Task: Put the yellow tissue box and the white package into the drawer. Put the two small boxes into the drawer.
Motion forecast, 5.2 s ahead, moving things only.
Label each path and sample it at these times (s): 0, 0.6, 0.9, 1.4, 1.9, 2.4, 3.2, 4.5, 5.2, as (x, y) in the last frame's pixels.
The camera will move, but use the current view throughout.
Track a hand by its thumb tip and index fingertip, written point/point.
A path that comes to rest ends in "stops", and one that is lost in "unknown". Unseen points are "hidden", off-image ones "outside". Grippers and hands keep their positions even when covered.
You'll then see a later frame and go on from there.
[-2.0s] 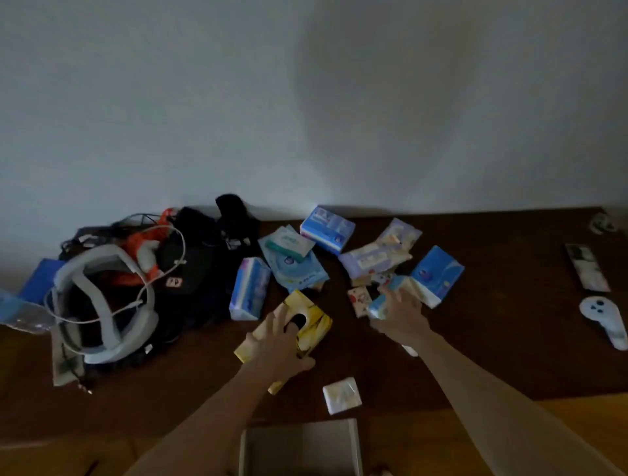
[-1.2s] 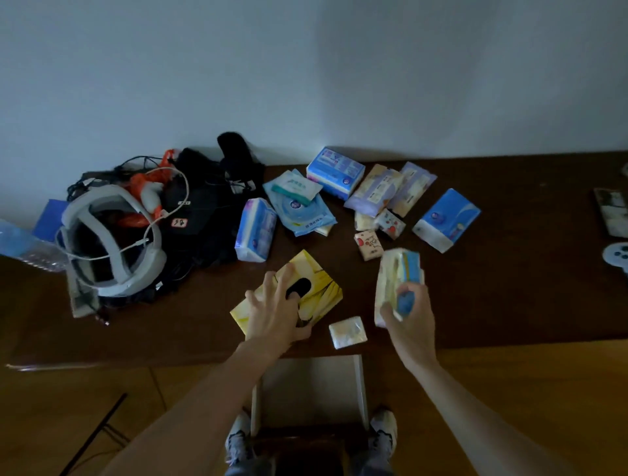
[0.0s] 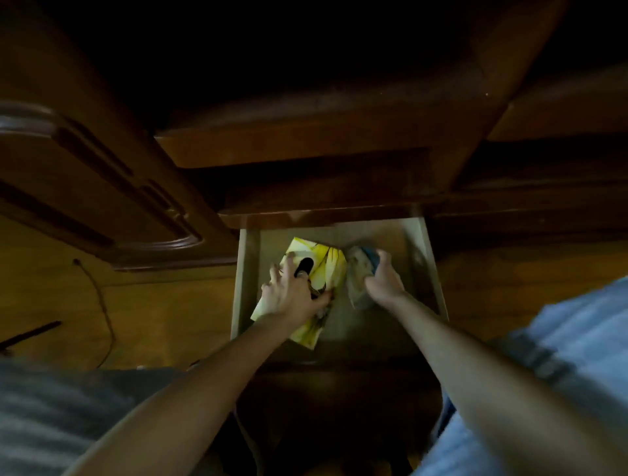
yellow tissue box: (300, 291) (282, 310) (273, 309) (272, 307) (271, 309) (264, 313) stops
white and blue soft tissue package: (362, 275) (361, 306) (359, 305) (341, 316) (322, 322) hidden hidden (320, 326) (320, 326)
small white and yellow tissue packet: outside outside outside outside outside outside outside (302, 302) hidden
small white and yellow tissue packet: outside outside outside outside outside outside outside (364, 307) (399, 341)
left hand: (326, 292)/(298, 277) (296, 337)/(277, 331) (288, 336)/(268, 339) (300, 326)/(291, 288) (292, 316)/(288, 287) outside outside (319, 297)/(306, 283) (307, 330)/(302, 309)
right hand: (367, 273)/(378, 246) (372, 308)/(377, 275) (367, 302)/(375, 276) (346, 322)/(356, 280) (325, 313)/(333, 277) outside outside (358, 303)/(369, 269) (394, 335)/(389, 314)

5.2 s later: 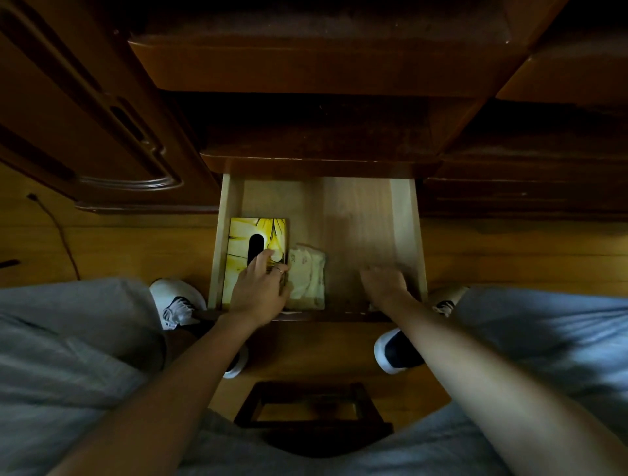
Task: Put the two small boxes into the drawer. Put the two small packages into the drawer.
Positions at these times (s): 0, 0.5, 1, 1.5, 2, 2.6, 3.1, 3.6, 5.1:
small white and yellow tissue packet: (379, 299) (394, 297) stops
small cream tissue packet: outside outside outside outside outside outside outside (306, 223) (329, 251)
small tissue packet with red print: outside outside outside outside outside outside outside (387, 225) (345, 260)
left hand: (290, 284)/(286, 264) (290, 281)/(284, 260) outside outside outside outside outside (311, 229)/(296, 214) (329, 247)/(331, 239)
right hand: (373, 294)/(370, 275) (379, 243)/(374, 233) unknown

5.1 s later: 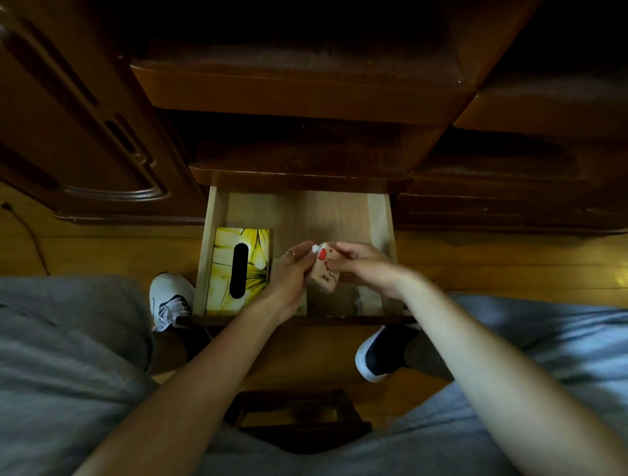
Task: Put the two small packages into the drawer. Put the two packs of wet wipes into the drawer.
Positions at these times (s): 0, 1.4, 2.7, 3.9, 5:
small tissue packet with red print: (326, 267) (341, 301) hidden hidden (350, 299)
blue soft tissue pack: outside outside outside outside (276, 235)
light blue wet wipes pack: outside outside outside outside (346, 218)
left hand: (312, 255)/(314, 248) (292, 292)/(288, 275) outside outside (267, 239)/(268, 222)
right hand: (328, 263)/(319, 247) (333, 291)/(339, 285) outside outside (388, 212)/(393, 206)

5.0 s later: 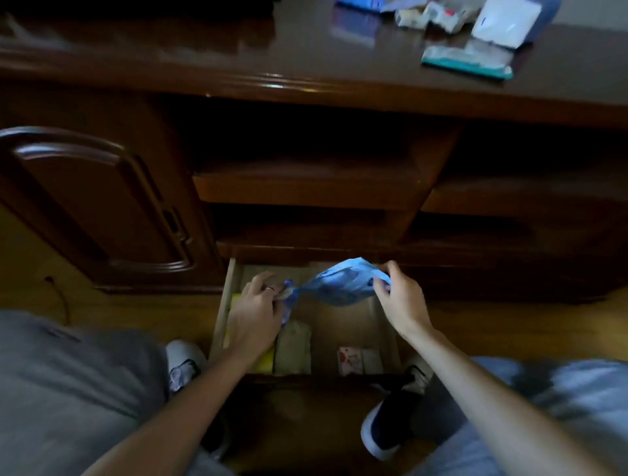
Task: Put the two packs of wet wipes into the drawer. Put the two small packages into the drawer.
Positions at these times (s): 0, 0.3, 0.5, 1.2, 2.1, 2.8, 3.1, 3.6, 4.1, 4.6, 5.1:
blue soft tissue pack: (285, 298) (279, 291) (280, 299) (289, 294) (293, 345) (299, 350) (299, 350) (301, 341) (303, 329) stops
light blue wet wipes pack: (343, 282) (355, 288) (342, 304) (350, 306) stops
left hand: (278, 298)/(279, 284) (267, 299)/(271, 282) (266, 309)/(272, 294) (272, 312)/(279, 296) (270, 344)/(273, 327) (307, 358)/(289, 341) (298, 370)/(285, 343) (287, 337)/(284, 327) (322, 51)/(322, 51) (393, 4)/outside (425, 23)/(411, 15)
right hand: (376, 275)/(380, 270) (367, 309)/(362, 295) (363, 331)/(363, 328) (352, 328)/(345, 309) (294, 348)/(316, 329) (308, 348)/(312, 344) (305, 352)/(313, 350) (333, 300)/(335, 306) (421, 31)/(412, 31) outside (436, 26)/(448, 15)

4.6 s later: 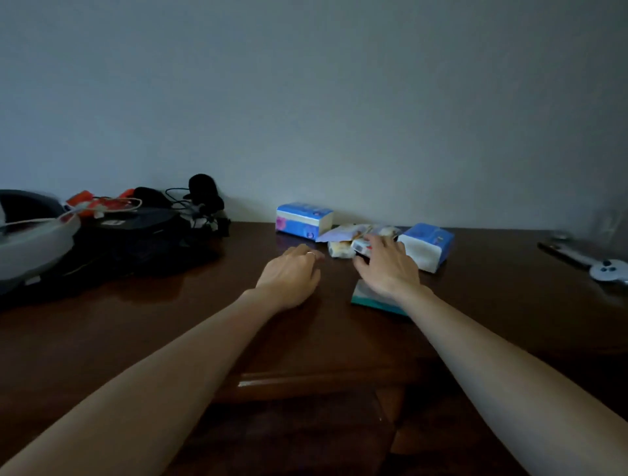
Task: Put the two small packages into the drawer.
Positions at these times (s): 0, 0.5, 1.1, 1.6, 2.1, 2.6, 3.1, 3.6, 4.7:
small pale yellow tissue packet: (341, 249) (338, 255) (336, 285) (264, 458) outside outside outside hidden hidden
small white packet with red and blue print: (363, 246) (358, 255) (376, 279) outside outside outside outside outside outside
left hand: (319, 266)/(324, 252) (351, 263)/(339, 254) (347, 289)/(338, 275) (267, 434)/(284, 408) outside outside outside outside outside
right hand: (355, 255)/(364, 236) (361, 261)/(368, 250) (377, 284)/(379, 270) outside/(297, 435) outside outside outside outside outside

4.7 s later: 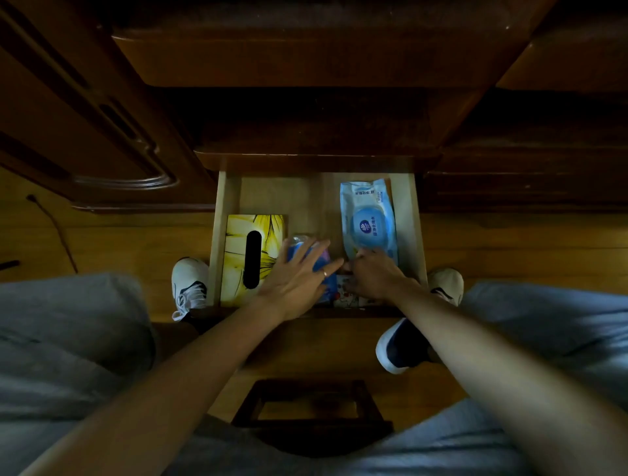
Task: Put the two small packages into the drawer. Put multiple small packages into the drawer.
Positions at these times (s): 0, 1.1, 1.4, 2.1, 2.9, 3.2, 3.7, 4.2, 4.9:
flat teal and white wipes pack: outside outside outside outside outside outside outside outside (430, 119)
flat lavender and beige wipes pack: outside outside outside outside outside outside outside outside (264, 50)
left hand: (326, 284)/(339, 256) (296, 112)/(308, 105) unknown
right hand: (344, 282)/(347, 273) (424, 44)/(397, 33) outside outside outside outside outside outside (508, 46)/(530, 23)

